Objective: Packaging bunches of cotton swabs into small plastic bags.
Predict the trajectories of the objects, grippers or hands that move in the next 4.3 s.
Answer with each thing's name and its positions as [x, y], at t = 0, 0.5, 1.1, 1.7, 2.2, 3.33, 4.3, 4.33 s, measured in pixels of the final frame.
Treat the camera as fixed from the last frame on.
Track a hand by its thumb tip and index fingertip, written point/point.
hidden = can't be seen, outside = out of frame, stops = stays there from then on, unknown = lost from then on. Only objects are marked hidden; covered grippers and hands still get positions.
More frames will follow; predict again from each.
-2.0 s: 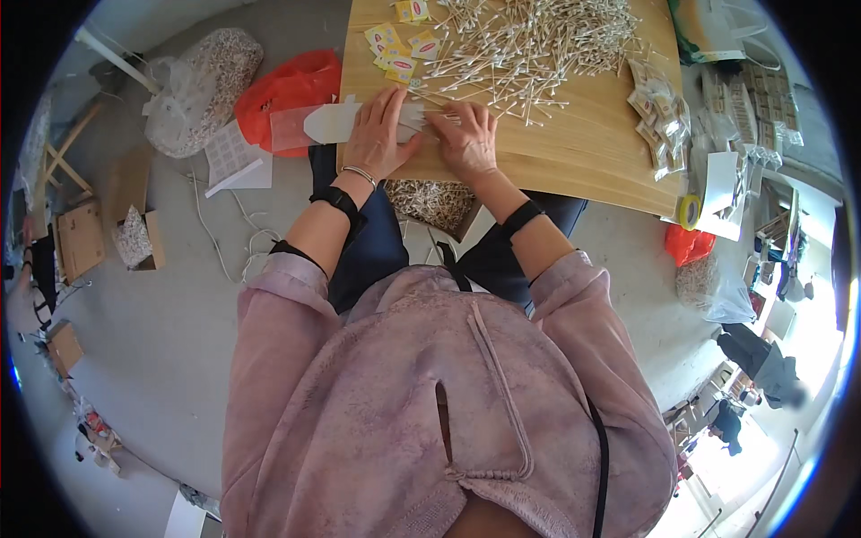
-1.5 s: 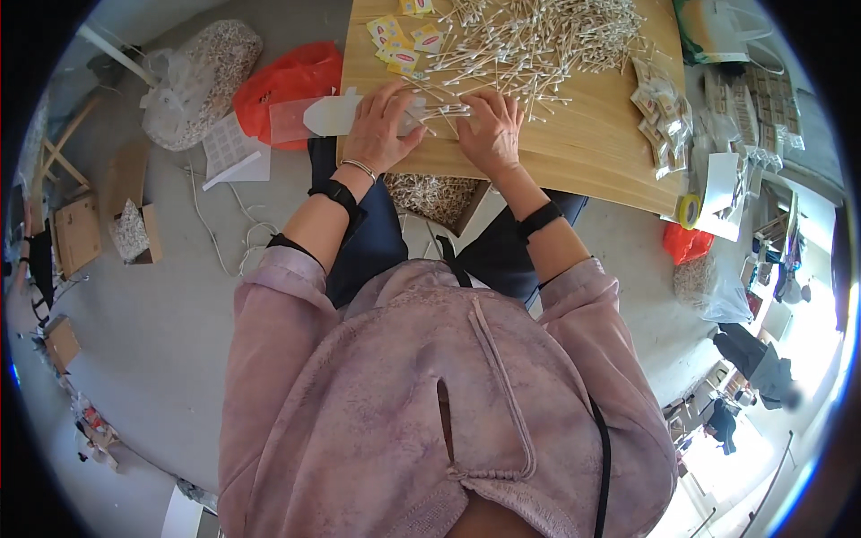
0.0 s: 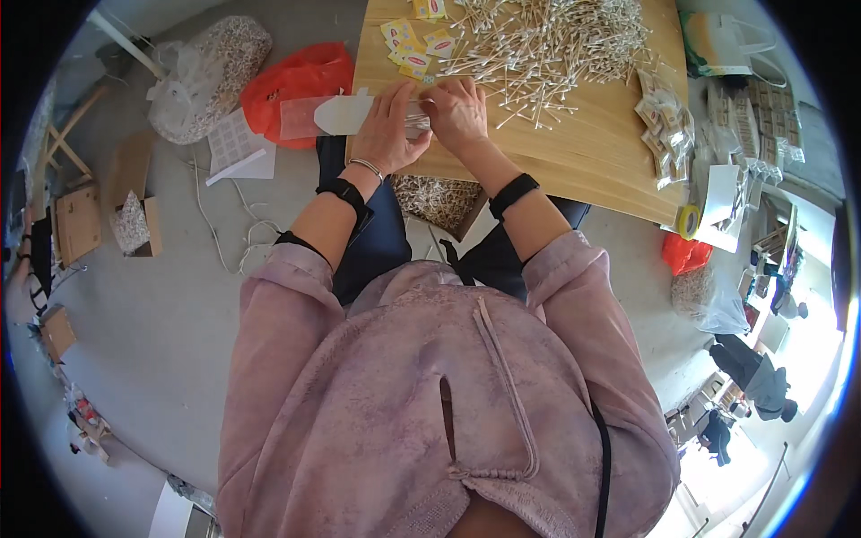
bunch of cotton swabs: [420, 116] [422, 116] [418, 114] [422, 112] [425, 114] [434, 116] stops
left hand: [424, 132]/[412, 85] [410, 117]/[406, 83] [399, 114]/[407, 87] [399, 113]/[408, 86] [397, 113]/[403, 82] [389, 107]/[394, 79] [421, 142]/[416, 94] [421, 142]/[417, 94]
right hand: [425, 105]/[425, 98] [429, 146]/[437, 108] [411, 148]/[431, 99] [419, 130]/[440, 86] [438, 106]/[444, 99] [470, 125]/[481, 100] [463, 141]/[466, 134] [465, 145]/[468, 138]

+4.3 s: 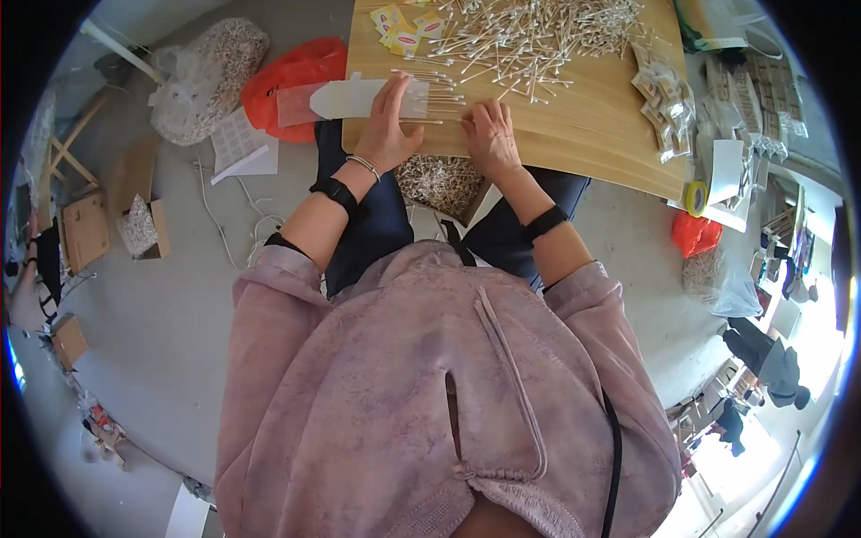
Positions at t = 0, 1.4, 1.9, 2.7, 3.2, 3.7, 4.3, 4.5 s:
bunch of cotton swabs: [432, 98] [428, 92] [415, 93] [419, 95] [419, 96] [416, 97] [404, 99] [396, 99]
left hand: [416, 125]/[408, 78] [420, 113]/[401, 69] [418, 108]/[400, 71] [407, 103]/[406, 79] [412, 108]/[413, 85] [392, 93]/[388, 65] [383, 81]/[388, 62] [372, 80]/[380, 63]
right hand: [461, 126]/[464, 118] [472, 137]/[468, 125] [433, 102]/[434, 78] [435, 114]/[437, 83] [439, 77]/[435, 68] [451, 82]/[450, 71] [427, 79]/[423, 65] [411, 77]/[410, 66]

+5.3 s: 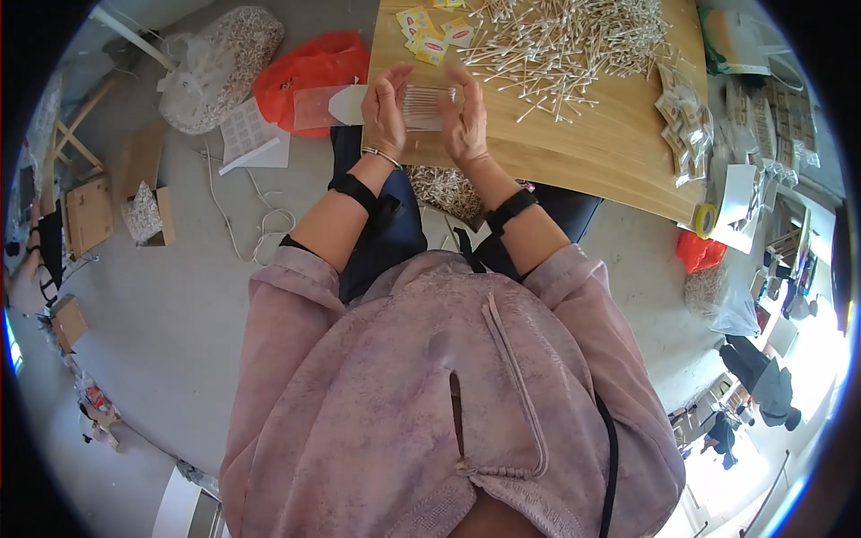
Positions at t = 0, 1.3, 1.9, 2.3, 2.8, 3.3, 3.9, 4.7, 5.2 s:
left hand: [378, 78]/[400, 66] [393, 82]/[413, 73] [396, 83]/[413, 70] [399, 85]/[413, 69] [397, 83]/[414, 72] [398, 84]/[413, 78] [396, 83]/[413, 78] [394, 82]/[410, 78] [408, 84]/[416, 78]
right hand: [432, 98]/[448, 70] [450, 89]/[448, 75] [427, 132]/[440, 89] [410, 145]/[435, 95] [447, 89]/[448, 72] [438, 95]/[439, 79] [414, 135]/[439, 88] [462, 116]/[494, 88] [515, 116]/[525, 114]

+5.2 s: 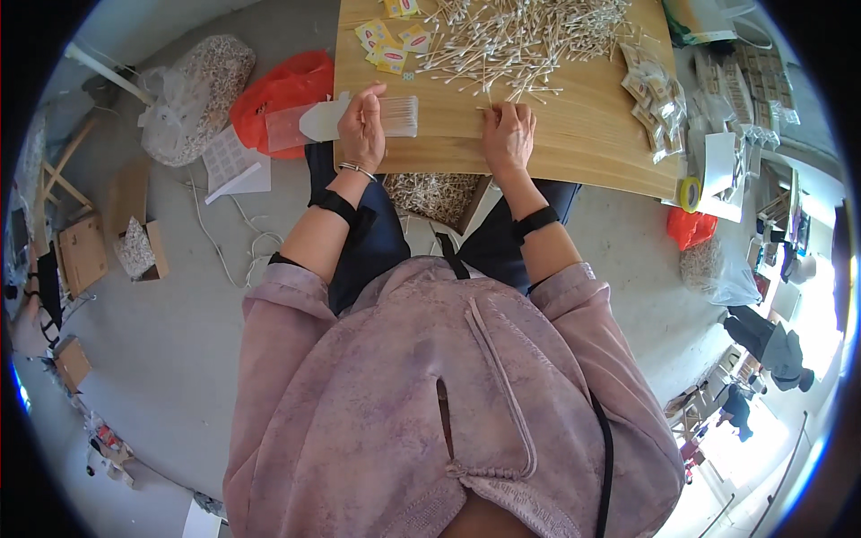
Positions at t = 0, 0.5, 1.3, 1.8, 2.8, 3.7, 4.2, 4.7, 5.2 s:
left hand: [374, 94]/[382, 88] [369, 97]/[378, 88] [368, 95]/[369, 77] stops
right hand: [485, 115]/[495, 111] [469, 95]/[473, 89] [415, 89]/[415, 84] [429, 96]/[425, 80] [420, 95]/[414, 89] [401, 111]/[402, 92] [402, 138]/[412, 97] [399, 142]/[412, 93] [411, 106]/[426, 75]

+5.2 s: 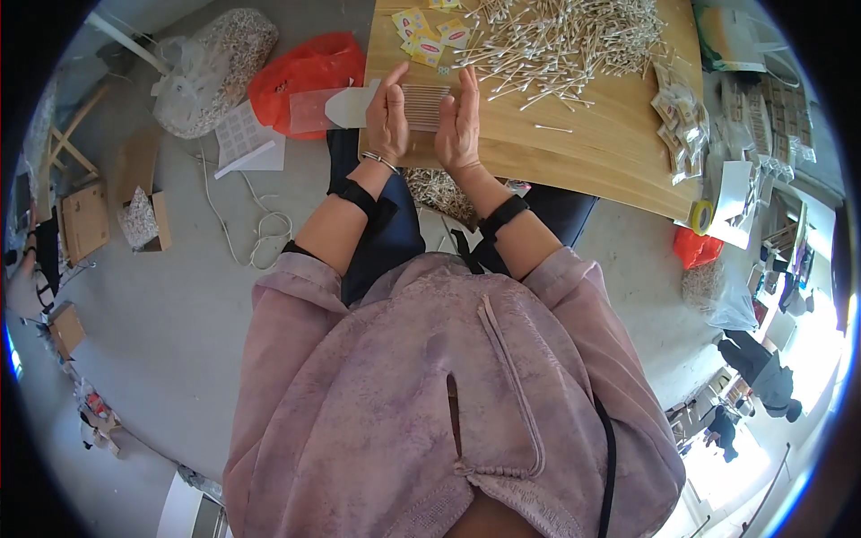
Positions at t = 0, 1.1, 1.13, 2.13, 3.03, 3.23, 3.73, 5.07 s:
left hand: [396, 82]/[405, 67] [397, 83]/[407, 69] [397, 83]/[408, 69] [422, 143]/[420, 120] [425, 138]/[417, 110] [425, 133]/[417, 106] [425, 124]/[417, 99] [427, 117]/[419, 91]
right hand: [444, 100]/[462, 71] [426, 118]/[452, 73] [422, 122]/[447, 76] [413, 135]/[434, 80] [419, 133]/[434, 79] [418, 130]/[434, 79] stops

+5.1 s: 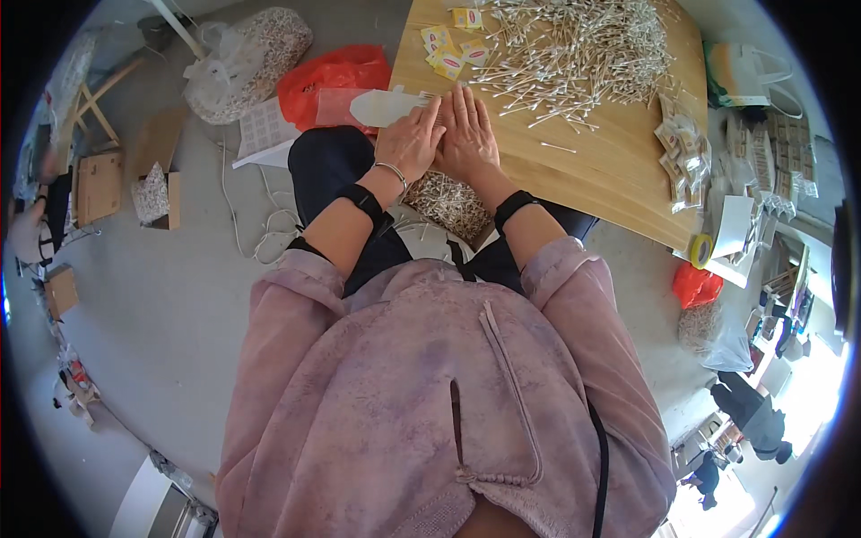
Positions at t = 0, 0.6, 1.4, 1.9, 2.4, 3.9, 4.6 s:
bunch of cotton swabs: [433, 109] [433, 109] [434, 114] [430, 118] [428, 119] [417, 119] [415, 119]
left hand: [440, 129]/[436, 104] [434, 125]/[433, 102] [428, 95]/[424, 91] [424, 101]/[425, 87] [416, 108]/[421, 98] [406, 127]/[422, 101] [414, 131]/[422, 109]
right hand: [431, 137]/[449, 94] [428, 138]/[447, 94] [425, 138]/[452, 96] [420, 143]/[449, 100] [419, 142]/[449, 100] [410, 138]/[433, 100] [413, 139]/[432, 100]

